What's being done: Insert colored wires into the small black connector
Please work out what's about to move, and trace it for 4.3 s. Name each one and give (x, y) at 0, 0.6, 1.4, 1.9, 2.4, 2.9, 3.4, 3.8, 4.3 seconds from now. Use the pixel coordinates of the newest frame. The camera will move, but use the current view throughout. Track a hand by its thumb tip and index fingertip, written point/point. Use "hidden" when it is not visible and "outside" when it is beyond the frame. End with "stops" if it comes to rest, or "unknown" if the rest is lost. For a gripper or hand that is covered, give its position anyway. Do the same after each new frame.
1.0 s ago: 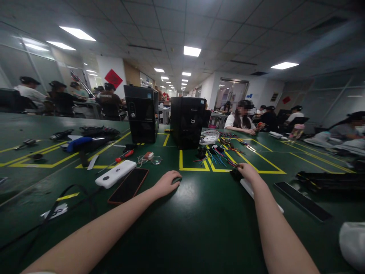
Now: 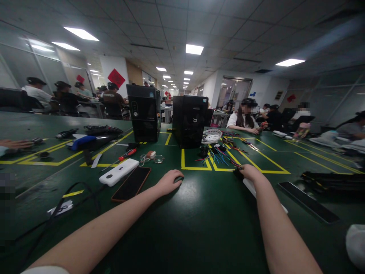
small black connector: (238, 174) (238, 174) (238, 174) (238, 174) (238, 174) (238, 174) (238, 174) (239, 173) (226, 173)
bunch of colored wires: (236, 165) (239, 166) (242, 168) (241, 167) (240, 169) (241, 169) (241, 169) (240, 168) (228, 168)

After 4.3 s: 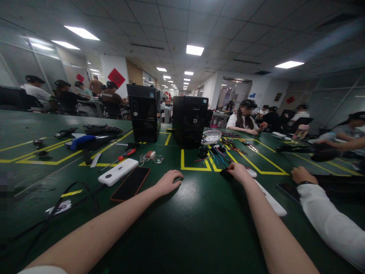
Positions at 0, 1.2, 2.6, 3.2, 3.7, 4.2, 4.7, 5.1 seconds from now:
small black connector: (225, 174) (180, 183) (176, 180) (177, 179) (177, 179) (178, 180) (179, 179) (177, 177)
bunch of colored wires: (228, 169) (191, 184) (199, 181) (198, 180) (199, 181) (199, 182) (197, 183) (192, 176)
left hand: (181, 182)/(184, 178) (185, 190)/(186, 182) (179, 185)/(182, 178) (181, 183)/(182, 179) (183, 184)/(183, 179) (184, 185)/(183, 178) (183, 185)/(183, 177) (180, 181)/(180, 175)
right hand: (230, 171)/(228, 171) (189, 183)/(187, 185) (178, 188)/(175, 179) (181, 181)/(181, 180) (183, 181)/(180, 179) (184, 180)/(182, 180) (187, 175)/(186, 177) (180, 185)/(181, 187)

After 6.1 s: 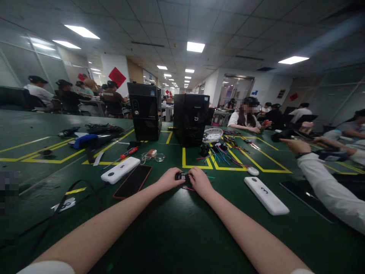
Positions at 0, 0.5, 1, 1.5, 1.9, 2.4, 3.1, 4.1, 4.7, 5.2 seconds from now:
small black connector: (181, 177) (181, 176) (179, 174) (182, 177) (182, 177) (180, 175) (179, 173) (182, 172) (213, 171) (228, 171)
bunch of colored wires: (190, 183) (191, 182) (189, 182) (190, 184) (189, 185) (187, 186) (185, 185) (190, 173) (216, 168) hidden
left hand: (184, 181)/(183, 175) (184, 180)/(183, 175) (183, 178)/(181, 172) (185, 182)/(189, 173) (186, 182)/(188, 174) (184, 178)/(183, 173) (180, 176)/(181, 165) (178, 174)/(179, 164) (180, 177)/(183, 166) (179, 176)/(183, 169)
right hand: (190, 175)/(188, 176) (190, 175)/(188, 175) (187, 178)/(185, 179) (187, 175)/(185, 174) (188, 175)/(186, 176) (187, 175)/(185, 175) (188, 187)/(185, 182) (191, 175)/(188, 174) (215, 172)/(216, 169) unknown

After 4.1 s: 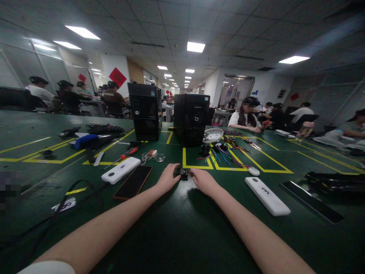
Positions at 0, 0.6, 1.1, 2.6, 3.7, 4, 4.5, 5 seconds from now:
small black connector: (183, 174) (215, 172) (230, 172) (228, 169) (235, 172) stops
bunch of colored wires: (191, 174) (218, 169) hidden (234, 161) (236, 170) (238, 173) stops
left hand: (179, 176)/(180, 165) (181, 178)/(184, 167) (181, 178)/(184, 170) (181, 178)/(185, 174) stops
right hand: (192, 176)/(189, 175) (217, 174)/(218, 170) unknown

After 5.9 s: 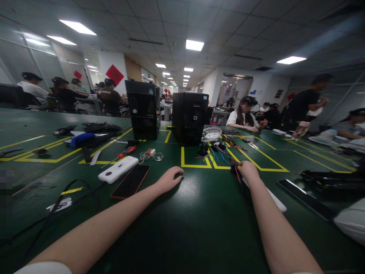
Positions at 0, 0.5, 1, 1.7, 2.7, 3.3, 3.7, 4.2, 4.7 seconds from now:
small black connector: (234, 170) (225, 168) (182, 177) (179, 176) (179, 176) (180, 174) stops
bunch of colored wires: (237, 170) (228, 166) (188, 180) (195, 188) (188, 176) (187, 173) (193, 173) (196, 174) (197, 175)
left hand: (182, 176)/(186, 174) (181, 176)/(185, 173) (179, 169)/(184, 167) (179, 170)/(183, 168) (175, 169)/(180, 168) (182, 176)/(183, 170) (181, 176)/(182, 169) (183, 178)/(184, 171) (183, 178)/(185, 171)
right hand: (239, 168)/(238, 169) (230, 166)/(227, 168) (188, 179)/(183, 178) (183, 180)/(179, 178) (184, 178)/(180, 175) (189, 175)/(185, 172) (185, 177)/(180, 172) (187, 175)/(185, 175) (189, 174)/(186, 174)

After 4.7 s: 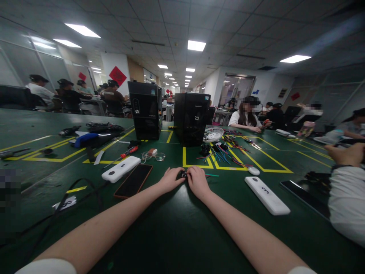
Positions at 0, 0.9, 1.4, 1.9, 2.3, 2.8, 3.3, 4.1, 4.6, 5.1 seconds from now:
bunch of colored wires: (197, 176) (195, 177) (191, 178) (191, 177) (192, 176) (194, 180) (193, 182) (187, 183) (189, 184) (192, 174)
left hand: (184, 178)/(185, 172) (181, 174)/(182, 168) (181, 177)/(183, 170) (181, 177)/(182, 170) (182, 176)/(183, 169) (185, 179)/(186, 171) (186, 179)/(186, 173) (179, 174)/(180, 162) (180, 174)/(182, 164) (180, 174)/(182, 165)
right hand: (190, 175)/(187, 175) (186, 180)/(184, 180) (191, 173)/(188, 172) (193, 170)/(190, 170) (189, 173)/(187, 172) (188, 172)/(186, 171) (192, 168)/(189, 168) (192, 185)/(188, 180) (196, 186)/(193, 184) (193, 175)/(192, 176)

